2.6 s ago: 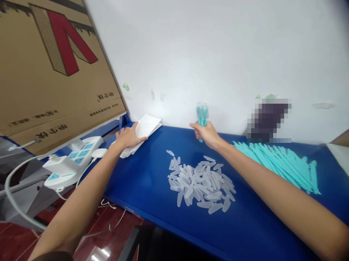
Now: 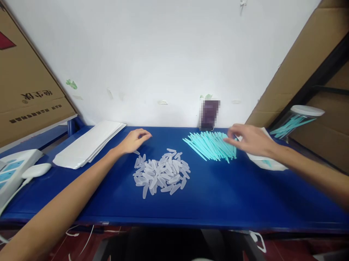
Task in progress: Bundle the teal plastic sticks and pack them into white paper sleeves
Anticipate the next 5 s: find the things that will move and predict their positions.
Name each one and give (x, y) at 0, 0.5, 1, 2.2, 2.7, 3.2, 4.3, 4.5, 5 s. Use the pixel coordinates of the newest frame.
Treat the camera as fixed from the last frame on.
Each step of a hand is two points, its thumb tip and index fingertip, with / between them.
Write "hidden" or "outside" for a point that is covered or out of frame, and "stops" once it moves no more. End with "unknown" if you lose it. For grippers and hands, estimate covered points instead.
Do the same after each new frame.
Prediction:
white paper sleeve: (263, 153) (263, 153) (257, 145) (255, 143) (237, 139) stops
handful of teal sticks: hidden hidden hidden hidden hidden (189, 142) (158, 139) (158, 139) (160, 141)
left hand: (151, 134)/(152, 137) (159, 136)/(160, 138) (147, 130)/(147, 133) (145, 131)/(146, 135) (145, 133)/(146, 136) (145, 133)/(146, 136) (142, 132)/(144, 133) (140, 130)/(144, 131) (147, 141)/(152, 138)
right hand: (225, 138)/(230, 139) (194, 147)/(205, 147) (271, 160)/(263, 141) (263, 154)/(258, 149) (201, 147)/(207, 145) (190, 145)/(197, 149) (164, 139)/(163, 138) stops

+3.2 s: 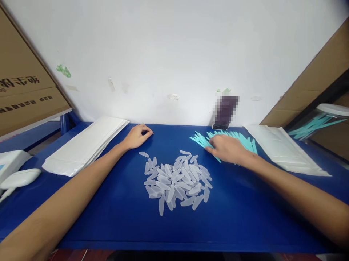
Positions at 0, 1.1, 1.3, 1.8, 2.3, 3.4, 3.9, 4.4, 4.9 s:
handful of teal sticks: (204, 144) (167, 138) (168, 139) (171, 141) (170, 141) (172, 140) (171, 140) (169, 141) (169, 142)
left hand: (153, 132)/(154, 135) (150, 130)/(151, 131) (149, 129)/(152, 130) (158, 141)/(161, 138) (157, 145)/(164, 140) (164, 142)/(166, 137) (158, 149)/(165, 144) (160, 150)/(164, 146) (160, 149)/(163, 143)
right hand: (206, 146)/(214, 151) (174, 139)/(173, 138) (175, 139)/(173, 138) (175, 138)/(173, 138) (175, 137)/(173, 137) (181, 136)/(177, 136) (177, 139)/(181, 140) (174, 140)/(178, 137) (174, 137)/(178, 137)

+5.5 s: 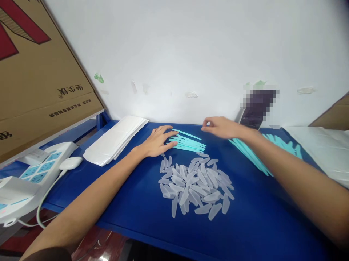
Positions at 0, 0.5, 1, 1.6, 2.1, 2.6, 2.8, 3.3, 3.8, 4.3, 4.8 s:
small bunch of teal sticks: hidden hidden (240, 142) (187, 131) (192, 135) (192, 135) (192, 135) (192, 135) (192, 135) (192, 135) hidden
teal plastic stick: hidden hidden hidden hidden hidden hidden hidden (224, 138) (216, 139) (216, 130) (203, 133)
translucent plastic cap: (160, 153) (160, 153) (160, 153) (160, 153) (160, 153) (160, 153) (160, 153) (161, 153) (163, 135) (168, 131) (171, 137)
left hand: (177, 143)/(180, 134) (186, 142)/(184, 133) (181, 138)/(183, 134) (177, 132)/(180, 127) (179, 136)/(184, 129) (176, 127)/(177, 125) (168, 122)/(170, 125) (165, 148)/(162, 149) (166, 137)/(167, 133) (168, 132)/(165, 131) (174, 135)/(172, 139)
right hand: (202, 129)/(204, 130) (241, 151)/(255, 151) (244, 149)/(249, 151) (191, 134)/(194, 134) (202, 127)/(205, 129) (240, 146)/(251, 151) (240, 146)/(249, 151) (224, 140)/(232, 144) (215, 131)/(215, 135) (216, 131)/(216, 133) (203, 135)/(199, 132)

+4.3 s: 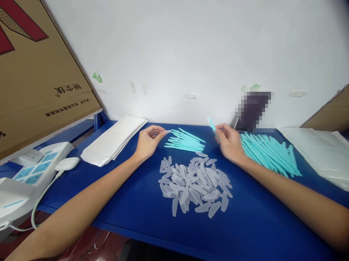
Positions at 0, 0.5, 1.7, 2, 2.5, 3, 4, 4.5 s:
handful of teal sticks: (185, 144) (185, 144) (185, 144) (185, 144) (184, 140) (191, 142) stops
teal plastic stick: (214, 130) (202, 134) (199, 129) (195, 133) (195, 132) hidden hidden hidden
translucent plastic cap: (167, 131) (170, 138) (172, 130) hidden hidden hidden hidden hidden
translucent plastic cap: hidden hidden hidden hidden hidden hidden (179, 142) (159, 128)
left hand: (167, 133)/(164, 132) (173, 136)/(171, 140) (171, 131)/(175, 132) (181, 140)/(185, 143) (201, 161)/(209, 157) (183, 155)/(200, 157) (184, 141)/(183, 144) (161, 130)/(162, 123)
right hand: (215, 132)/(214, 133) (202, 136)/(198, 133) (203, 133)/(197, 128) (200, 132)/(200, 129) (200, 135)/(195, 135) (201, 136)/(194, 136) (201, 139)/(198, 141) (202, 138)/(205, 141)

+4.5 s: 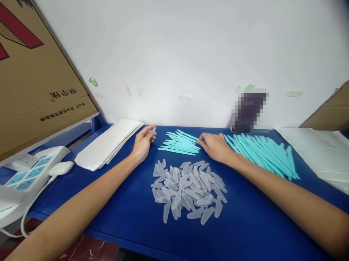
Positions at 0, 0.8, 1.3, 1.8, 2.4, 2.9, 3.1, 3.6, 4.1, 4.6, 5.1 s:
teal plastic stick: (189, 136) (183, 132) (188, 135) (181, 135) (180, 138) hidden hidden hidden hidden hidden hidden
teal plastic stick: hidden hidden hidden hidden hidden hidden hidden (189, 136) (189, 135) (183, 131) (179, 135)
translucent plastic cap: (154, 130) (159, 133) (164, 133) (164, 135) (167, 138) hidden hidden hidden hidden hidden hidden
translucent plastic cap: hidden hidden hidden hidden hidden (187, 164) (185, 163) (170, 159) (170, 154) (157, 135) (159, 131)
left hand: (156, 132)/(157, 126) (158, 129)/(159, 133) (162, 132)/(162, 134) (163, 132)/(163, 138) (169, 137)/(167, 140) (182, 166)/(190, 163) (181, 167)/(188, 163) (173, 162)/(172, 162) (169, 156)/(173, 157) (158, 131)/(156, 131) (158, 131)/(155, 131)
right hand: (198, 140)/(201, 143) (198, 135)/(196, 139) (197, 135)/(194, 138) (198, 136)/(193, 135) (195, 139)/(190, 139) (196, 139)/(193, 136) (195, 141)/(190, 141) (196, 140)/(196, 143) (199, 141)/(198, 142) (199, 136)/(199, 140) (197, 139)/(196, 141)

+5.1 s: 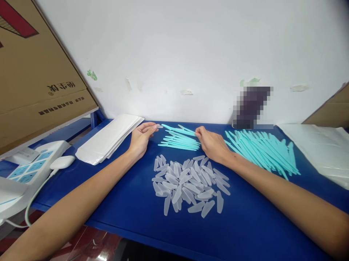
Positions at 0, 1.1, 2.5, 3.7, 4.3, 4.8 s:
teal plastic stick: (180, 130) (182, 138) hidden hidden hidden hidden
teal plastic stick: hidden hidden (187, 134) (179, 132) (178, 135) (182, 140)
translucent plastic cap: hidden hidden (168, 151) (160, 130) (162, 131) hidden
left hand: (158, 126)/(156, 126) (166, 140)/(164, 141) (166, 149)/(163, 151) (159, 131)/(157, 129) (160, 132)/(160, 130) (166, 145)/(165, 146)
right hand: (198, 134)/(197, 137) (201, 135)/(196, 134) (193, 140)/(194, 142) (198, 133)/(199, 136) (196, 135)/(197, 137) (201, 134)/(201, 135)

